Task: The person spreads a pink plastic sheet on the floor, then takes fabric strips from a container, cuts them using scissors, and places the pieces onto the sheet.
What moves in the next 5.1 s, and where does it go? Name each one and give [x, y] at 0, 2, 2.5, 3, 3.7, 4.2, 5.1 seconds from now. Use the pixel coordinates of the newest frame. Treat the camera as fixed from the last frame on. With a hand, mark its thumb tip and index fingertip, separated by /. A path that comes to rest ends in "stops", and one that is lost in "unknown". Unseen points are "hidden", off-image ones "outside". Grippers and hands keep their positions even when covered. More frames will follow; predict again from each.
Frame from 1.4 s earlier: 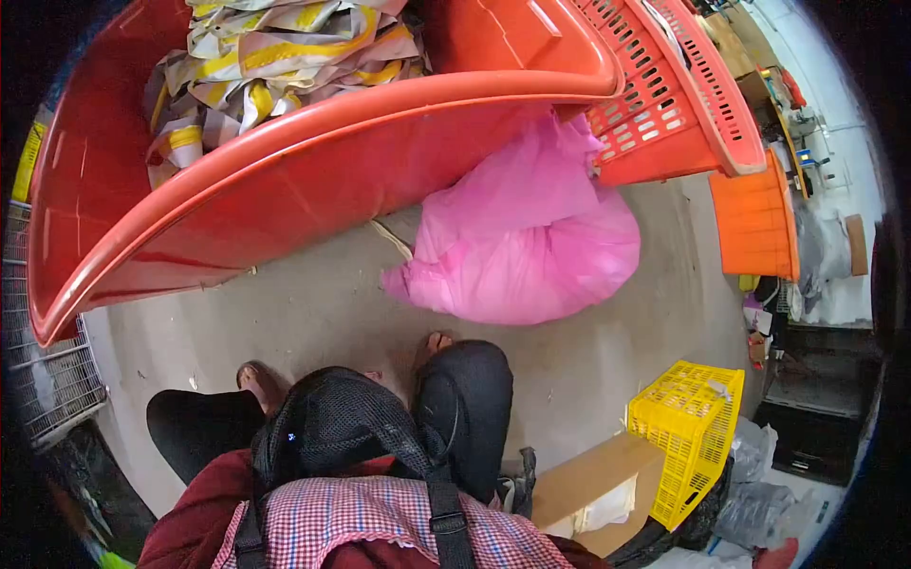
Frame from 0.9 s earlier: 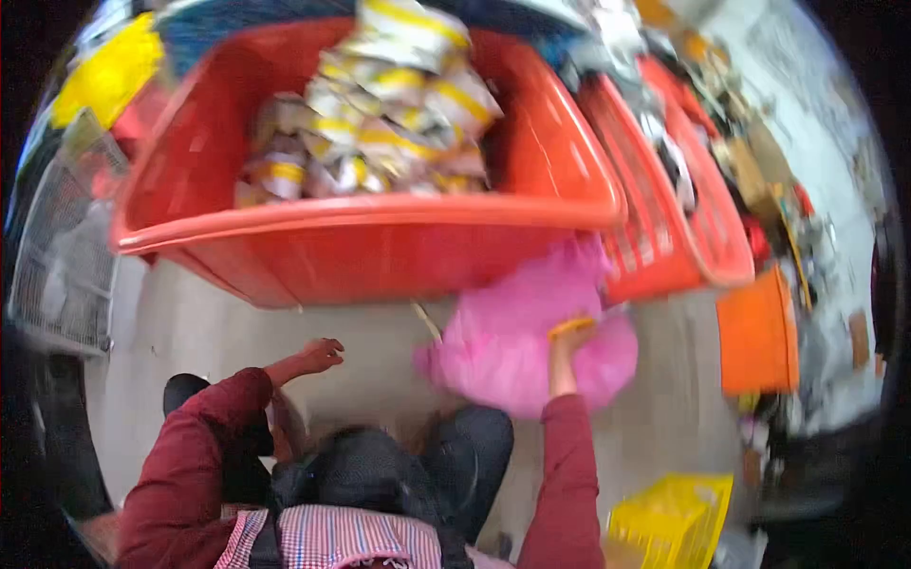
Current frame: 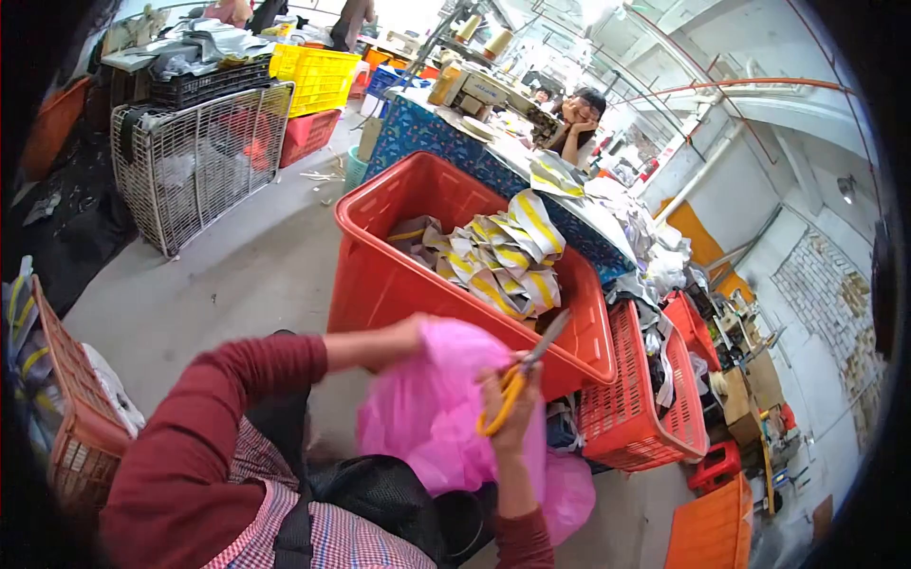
pink plastic sheet: [434, 398] [203, 239] [210, 284] [208, 210] [226, 302] [234, 321] [239, 301]
yellow-handled scissors: [520, 373] [284, 296] [298, 232] [330, 108] [311, 293] [367, 393] [472, 410]
left hand: [454, 359]/[466, 351] [124, 336]/[122, 331] [130, 197]/[136, 198] [57, 147]/[58, 136] [178, 410]/[180, 395] [217, 421]/[220, 414] [473, 219]/[474, 222]
right hand: [483, 369]/[511, 359] [289, 289]/[287, 281] [304, 237]/[301, 224] [310, 120]/[321, 105] [315, 296]/[310, 284] [367, 391]/[361, 379] [459, 409]/[458, 406]

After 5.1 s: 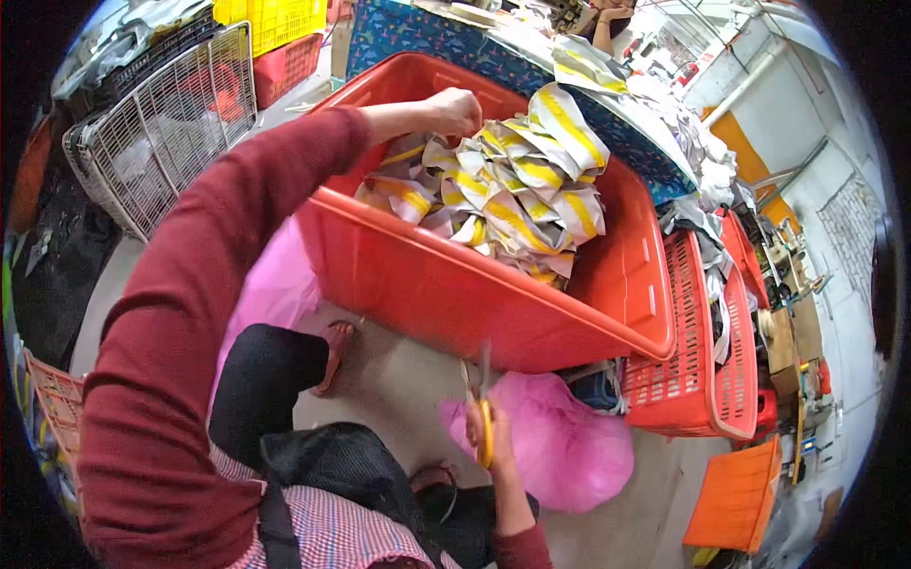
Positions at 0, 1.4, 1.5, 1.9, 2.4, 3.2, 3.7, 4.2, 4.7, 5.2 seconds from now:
yellow-handled scissors: [483, 403] [501, 397] [502, 395] [514, 404] [540, 452] [419, 452] [337, 451] [319, 441] [422, 449] [371, 436]
white and grey strip with yellow stripe: hidden hidden hidden hidden [428, 198] [267, 408] [279, 417] [262, 425] [338, 331] [274, 390]
chain of yellow-striped fabric strips: [505, 185] [508, 220] [510, 220] [512, 205] [565, 235] [447, 253] [375, 251] [357, 251] [465, 203] [410, 240]
left hand: [471, 128]/[473, 132] [519, 145]/[512, 148] [513, 138]/[508, 141] [502, 106]/[508, 106] outside [289, 397]/[291, 388] [262, 401]/[273, 396] [250, 408]/[261, 407] [349, 314]/[342, 278] [280, 373]/[278, 364]
right hand: [465, 405]/[465, 396] [492, 397]/[484, 393] [490, 395]/[484, 389] [502, 403]/[501, 393] [537, 451]/[532, 424] [389, 465]/[395, 428] [327, 476]/[327, 442] [304, 461]/[303, 430] [398, 457]/[408, 430] [348, 452]/[359, 417]

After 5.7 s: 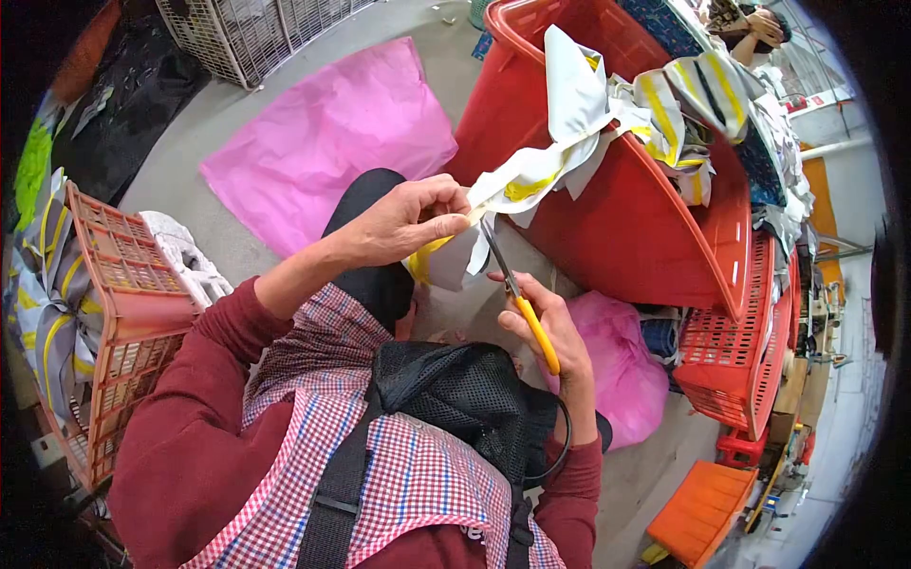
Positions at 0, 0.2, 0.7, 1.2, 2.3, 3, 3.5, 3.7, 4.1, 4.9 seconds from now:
yellow-handled scissors: [515, 292] [514, 290] [513, 288] [565, 269] [542, 335] [672, 284] [572, 313] [553, 320] [553, 325] [510, 287]
white and grey strip with yellow stripe: [441, 253] [444, 255] [443, 260] [498, 278] hidden [540, 267] [402, 295] [402, 295] [420, 281] [395, 274]
left hand: [465, 227]/[462, 225] [463, 236]/[458, 228] [465, 234]/[458, 218] [533, 250]/[527, 238] unknown
right hand: [494, 319]/[498, 278] [490, 311]/[495, 271] [490, 309]/[496, 268] [515, 273]/[551, 239] [557, 271]/[542, 268] [604, 286]/[646, 237] [565, 311]/[559, 299] [542, 321]/[540, 304] [534, 332]/[539, 308] [489, 309]/[489, 275]

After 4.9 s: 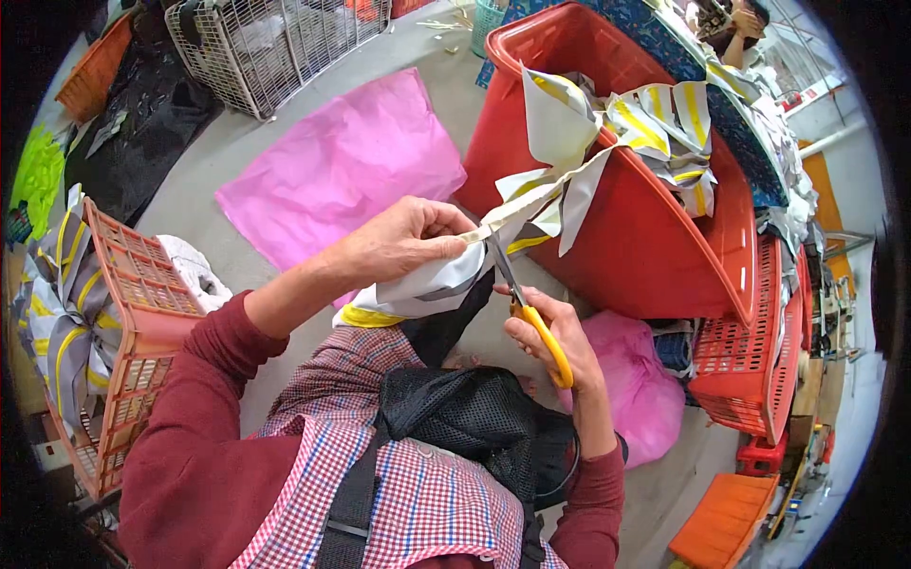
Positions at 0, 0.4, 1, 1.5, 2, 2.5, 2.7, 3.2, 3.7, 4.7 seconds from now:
pink plastic sheet: [342, 168] [342, 168] [342, 168] [342, 168] [342, 168] [342, 168] [342, 168] [342, 168] [342, 168] [345, 189]
yellow-handled scissors: [522, 303] [544, 273] [552, 311] [557, 334] [552, 331] [534, 339] [530, 338] [541, 336] [534, 338] [542, 345]
white and grey strip with yellow stripe: [413, 292] [343, 205] [367, 168] [376, 156] [393, 69] [384, 169] [372, 188] [421, 5] [387, 122] [383, 175]
left hand: [471, 246]/[477, 244] [389, 125]/[381, 127] unknown
right hand: [503, 324]/[501, 293] [525, 286]/[521, 269] unknown

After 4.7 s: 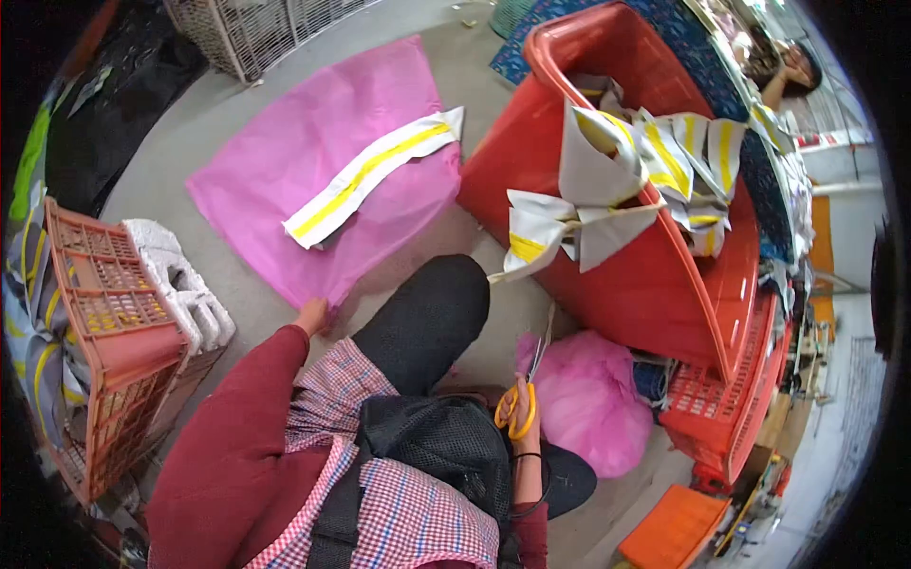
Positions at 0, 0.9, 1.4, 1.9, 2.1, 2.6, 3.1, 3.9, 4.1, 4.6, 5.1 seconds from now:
pink plastic sheet: [330, 171] [322, 221] stops
yellow-handled scissors: [527, 384] [591, 410] [525, 419] [516, 381] [562, 384] [567, 410] [576, 402] [536, 413] [538, 404] [560, 388] [542, 397]
white and grey strip with yellow stripe: [532, 235] [523, 306] [420, 364] [427, 356] [434, 308] [539, 275] [538, 305] [460, 393] [461, 394] [320, 217] [420, 89]
chain of yellow-striped fabric strips: [666, 168] [710, 196] [672, 207] [681, 199] [682, 202] [682, 202] [682, 202] [675, 197] [667, 187] stops
left hand: [326, 320]/[326, 303] [594, 329]/[584, 313] [481, 360]/[472, 362] [491, 335]/[484, 336] [473, 230]/[491, 213] [585, 265]/[578, 250] [584, 277]/[576, 268] [522, 359]/[516, 368] [523, 365]/[516, 373] [394, 99]/[387, 127] [392, 46]/[387, 48]
right hand: [521, 379]/[512, 376] [570, 416]/[576, 388] [499, 438]/[505, 403] [495, 401]/[494, 370] [537, 387]/[541, 362] [557, 411]/[557, 391] [556, 406]/[561, 383] [512, 432]/[520, 395] [512, 423]/[522, 386] [538, 397]/[543, 373] [529, 399]/[528, 386]

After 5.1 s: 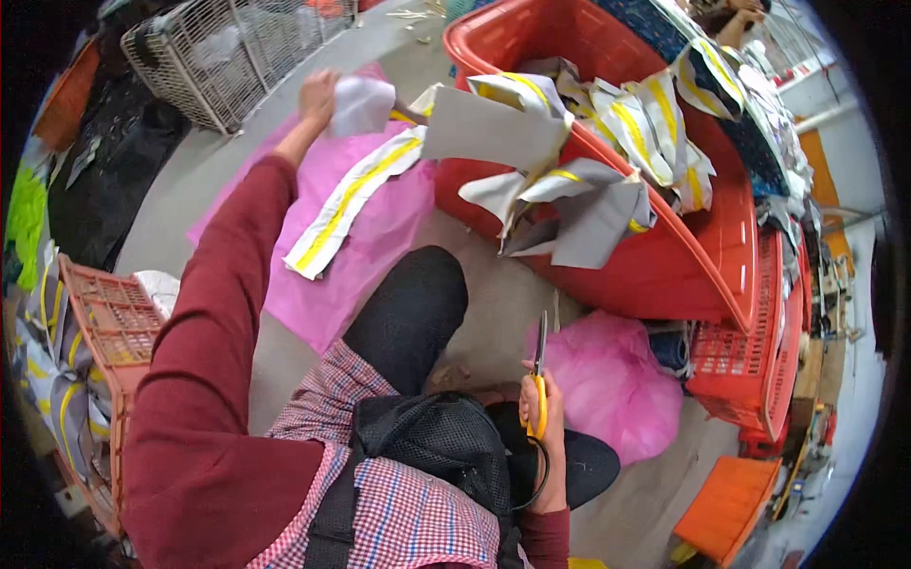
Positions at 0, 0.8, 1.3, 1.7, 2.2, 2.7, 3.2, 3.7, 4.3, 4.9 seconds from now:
yellow-handled scissors: [538, 374] [555, 382] [594, 341] [610, 325] [715, 332] [569, 350] [458, 352] [521, 350] [564, 393] [499, 386]
white and grey strip with yellow stripe: [373, 108] [351, 212] stops
white and grey strip with yellow stripe: [520, 206] [544, 211] [541, 298] [528, 342] [580, 333] [408, 343] [382, 344] [415, 280] [491, 300] [416, 398]
chain of yellow-striped fabric strips: [626, 139] [626, 139] [649, 153] [644, 151] [659, 153] [624, 157] [600, 156] [623, 170] [646, 205] [597, 284]
left hand: [338, 76]/[335, 79] [603, 227]/[588, 208] [509, 353]/[519, 352] [535, 333]/[544, 311] [548, 291]/[537, 303] [409, 286]/[411, 286] [393, 291]/[396, 288] [391, 207]/[397, 201] [519, 272]/[509, 268] [453, 342]/[452, 347]
right hand: [523, 378]/[522, 366] [536, 384]/[541, 369] [570, 342]/[577, 322] [561, 337]/[589, 305] [654, 331]/[695, 295] [537, 360]/[545, 325] [434, 373]/[445, 340] [490, 362]/[503, 334] [536, 401]/[548, 374] [474, 407]/[487, 370]

